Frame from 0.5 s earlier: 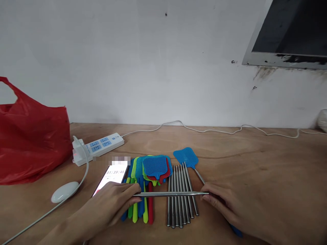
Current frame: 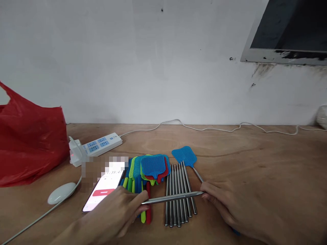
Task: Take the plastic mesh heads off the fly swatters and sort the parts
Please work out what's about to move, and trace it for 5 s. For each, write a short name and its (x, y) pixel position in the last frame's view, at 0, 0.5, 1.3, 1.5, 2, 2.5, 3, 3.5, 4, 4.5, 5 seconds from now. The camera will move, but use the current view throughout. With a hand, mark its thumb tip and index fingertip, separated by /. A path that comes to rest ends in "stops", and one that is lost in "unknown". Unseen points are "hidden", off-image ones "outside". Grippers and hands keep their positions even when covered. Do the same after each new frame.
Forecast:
steel telescopic rod: (173, 197) (177, 187) (191, 193) stops
steel telescopic rod: (198, 175) (198, 175) (198, 175) (195, 176) (194, 174) (194, 175) (195, 178) (195, 177) (199, 178) (205, 176) (181, 175)
blue mesh swatter head: (184, 155) (184, 155) (184, 155) (184, 156) (185, 150) (186, 149) (185, 150) (184, 150) (185, 146) (194, 142) (210, 148)
blue handle grip: (235, 230) (235, 230) (235, 230) (222, 214) (222, 212) (219, 212) (217, 214) (217, 211) (224, 207) (230, 214) (163, 195)
left hand: (146, 205)/(140, 215) (162, 204)/(158, 212) (161, 204)/(159, 213) (159, 204)/(159, 213) (161, 208)/(161, 217) (161, 206)/(160, 215) (164, 217)/(175, 197) (164, 214)/(175, 194) (161, 203)/(169, 201) (157, 198)/(163, 203) (156, 198)/(163, 200)
right hand: (205, 195)/(208, 204) (196, 171)/(193, 182) (200, 158)/(195, 161) (197, 173)/(202, 177) (197, 173)/(200, 174) (195, 171)/(196, 168) (192, 169)/(196, 165) (192, 168)/(196, 164) (195, 161)/(196, 166) (203, 157)/(202, 165) (199, 163)/(193, 163)

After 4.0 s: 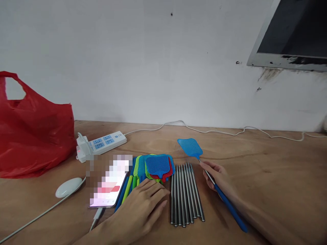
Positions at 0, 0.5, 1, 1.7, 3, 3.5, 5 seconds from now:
steel telescopic rod: (209, 177) (217, 174) (196, 171) (186, 172) (190, 183) (187, 180) (189, 181)
blue mesh swatter head: (190, 147) (200, 143) (218, 149) (211, 150) (226, 167) (219, 161) (226, 160)
blue handle grip: (231, 208) (238, 215) (171, 192) (162, 195) (166, 196) (162, 195) (158, 199)
left hand: (167, 201)/(175, 200) (162, 196)/(168, 201) (162, 196)/(168, 198) (164, 199)/(166, 202) (167, 199)/(167, 205) (163, 198)/(165, 199) (164, 200)/(165, 200)
right hand: (200, 162)/(200, 167) (208, 158)/(207, 167) (205, 163)/(198, 164) (201, 172)/(190, 163) (200, 176)/(195, 177) (206, 168)/(198, 170) (211, 165)/(204, 167)

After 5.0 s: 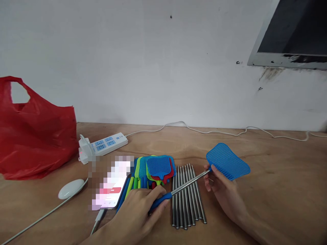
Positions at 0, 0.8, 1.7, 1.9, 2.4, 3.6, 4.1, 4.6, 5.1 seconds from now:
steel telescopic rod: (190, 182) (182, 185) (204, 178) (199, 187) (197, 191) (197, 196) (199, 198) (220, 205) (230, 213)
blue mesh swatter head: (227, 161) (217, 170) (237, 153) (229, 150) (220, 151) (220, 154) (217, 153) (205, 149) (178, 167)
blue handle grip: (159, 201) (157, 198) (142, 193) (149, 185) (152, 198) (158, 204) (151, 207) stops
left hand: (165, 201)/(166, 201) (165, 197)/(165, 198) (150, 183)/(147, 206) (158, 182)/(156, 194) (158, 176)/(154, 173) (159, 197)/(160, 201) (156, 190)/(152, 198) (156, 186)/(153, 194) (150, 177)/(155, 159)
right hand: (211, 166)/(205, 169) (202, 173)/(192, 181) (212, 162)/(211, 169) (206, 165)/(204, 174) (200, 166)/(201, 178) (200, 171)/(201, 182) (201, 169)/(202, 183) (207, 164)/(210, 184) (200, 184)/(208, 202)

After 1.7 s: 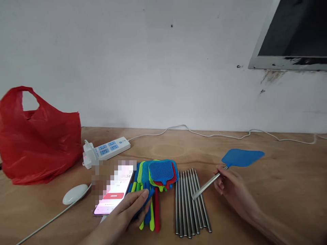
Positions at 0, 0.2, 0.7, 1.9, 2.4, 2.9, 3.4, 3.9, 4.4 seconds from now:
steel telescopic rod: (208, 184) (203, 192) (201, 196) (201, 202) (203, 204) (225, 211) (236, 221) (235, 235) hidden
blue mesh swatter head: (242, 158) (233, 154) (224, 155) (224, 159) (221, 157) (208, 153) (181, 172) (172, 194) (167, 201)
blue handle grip: (146, 199) (153, 190) (156, 204) (162, 211) (155, 213) stops
left hand: (153, 188)/(151, 212) (161, 188)/(159, 200) (161, 181)/(157, 178) (162, 202)/(164, 207) (159, 195)/(155, 204) (159, 192)/(157, 199) (153, 182)/(158, 163) (149, 186)/(162, 181) (158, 182)/(161, 174)
right hand: (216, 167)/(214, 174) (209, 170)/(208, 179) (204, 171)/(205, 183) (204, 176)/(205, 187) (204, 174)/(206, 189) (211, 169)/(214, 189) (204, 190)/(213, 208) (200, 204)/(215, 229) (194, 215)/(211, 242)

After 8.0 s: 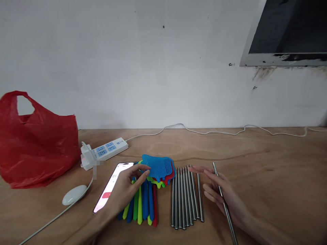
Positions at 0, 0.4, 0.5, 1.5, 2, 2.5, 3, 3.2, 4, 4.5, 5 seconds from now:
steel telescopic rod: (225, 203) (226, 202) (224, 201) (206, 197) (199, 196) stops
steel telescopic rod: (173, 199) (173, 199) (173, 199) (173, 199) (173, 199) (173, 199) (172, 215) (172, 215) (171, 217) (173, 215) (168, 209)
left hand: (151, 171)/(151, 171) (151, 177)/(154, 173) (154, 181)/(159, 171) (159, 198)/(166, 195) (160, 203)/(165, 206) (169, 224)/(179, 214) (168, 227)/(178, 214) (168, 222)/(180, 215) (170, 232)/(174, 231) (176, 242)/(164, 235) (165, 226)/(159, 232)
right hand: (202, 170)/(195, 169) (208, 165)/(198, 174) (209, 164)/(202, 179) (200, 173)/(200, 158) (197, 176)/(198, 182) (197, 179)/(196, 183) (196, 178)/(196, 183) (196, 178)/(196, 183) (196, 183)/(198, 191) stops

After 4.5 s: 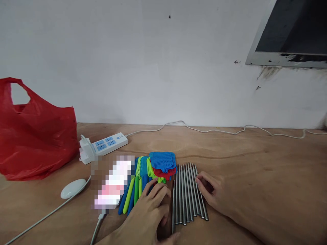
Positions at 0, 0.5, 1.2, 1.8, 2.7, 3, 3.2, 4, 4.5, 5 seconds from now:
steel telescopic rod: (173, 211) (169, 204) (180, 204) (185, 189) (190, 178) (191, 173) (191, 171) (190, 176) (189, 187) (207, 180)
blue handle grip: (147, 202) (147, 202) (147, 202) (147, 202) (146, 198) (150, 191) (158, 192) (158, 192) (161, 202) (208, 218)
left hand: (177, 237)/(165, 230) (165, 221)/(160, 227) (167, 210)/(169, 216) (165, 196)/(167, 187) (147, 180)/(139, 193) (155, 183)/(149, 193) (158, 194)/(155, 201) (161, 194)/(163, 190) (167, 203)/(168, 202) (162, 186)/(165, 169)
right hand: (197, 180)/(199, 188) (198, 178)/(200, 187) (195, 187)/(189, 179) (200, 177)/(196, 181) (212, 164)/(209, 168) (212, 163)/(210, 167) (212, 164)/(210, 166) (212, 163)/(211, 169) (204, 178)/(196, 179) (206, 167)/(202, 176)

